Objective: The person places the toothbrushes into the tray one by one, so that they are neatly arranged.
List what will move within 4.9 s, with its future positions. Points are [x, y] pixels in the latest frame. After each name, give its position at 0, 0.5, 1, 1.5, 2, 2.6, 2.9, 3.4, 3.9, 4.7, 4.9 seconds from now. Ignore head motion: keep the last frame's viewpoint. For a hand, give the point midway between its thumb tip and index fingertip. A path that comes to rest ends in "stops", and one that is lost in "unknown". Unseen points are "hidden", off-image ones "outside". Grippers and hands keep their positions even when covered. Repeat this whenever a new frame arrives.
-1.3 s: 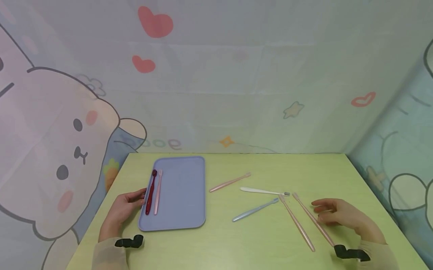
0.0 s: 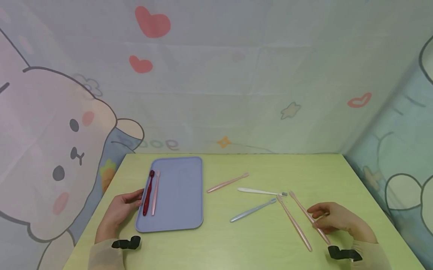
pink toothbrush: [310, 218] [309, 216] [309, 217] [310, 217] [311, 215] [309, 212] [309, 211] [307, 202] [307, 198] [293, 190] [286, 190]
right hand: [304, 213] [304, 213] [302, 212] [303, 214] [304, 213] [302, 209] [302, 208] [301, 201] [299, 197] [287, 189] [281, 188]

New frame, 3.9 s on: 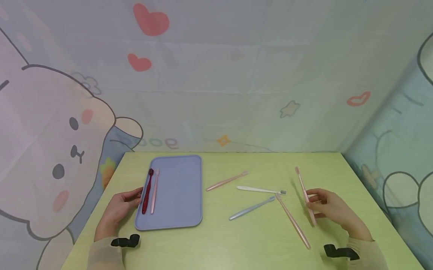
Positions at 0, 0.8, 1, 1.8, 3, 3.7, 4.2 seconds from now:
pink toothbrush: [306, 197] [292, 189] [285, 189] [263, 183] [215, 195] [190, 199] [179, 198]
right hand: [298, 196] [285, 187] [279, 186] [260, 183] [215, 194] [191, 199] [180, 197]

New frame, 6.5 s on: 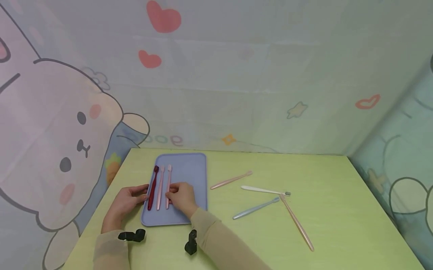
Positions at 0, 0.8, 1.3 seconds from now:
right hand: [170, 187] [170, 187] [180, 186]

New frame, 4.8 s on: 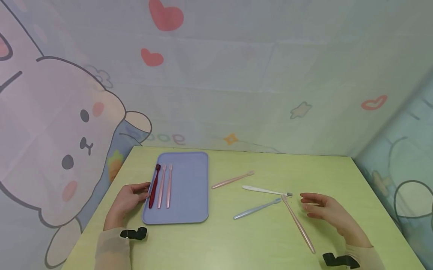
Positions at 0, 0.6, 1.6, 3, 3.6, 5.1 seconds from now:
pink toothbrush: [298, 224] [298, 224] [299, 223] [300, 221] [301, 218] [291, 208]
right hand: [295, 197] [292, 214] [291, 216] [294, 216] [294, 214] [283, 203]

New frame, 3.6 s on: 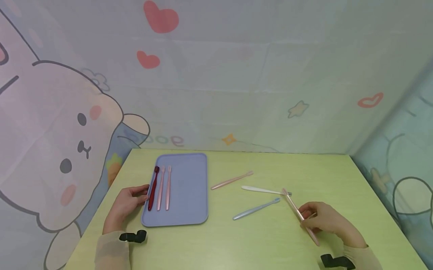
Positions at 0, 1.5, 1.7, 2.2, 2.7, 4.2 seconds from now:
pink toothbrush: [300, 217] [290, 208] [281, 206] [257, 204] [239, 201] [197, 199]
right hand: [293, 213] [282, 203] [273, 201] [251, 198] [235, 198] [196, 196]

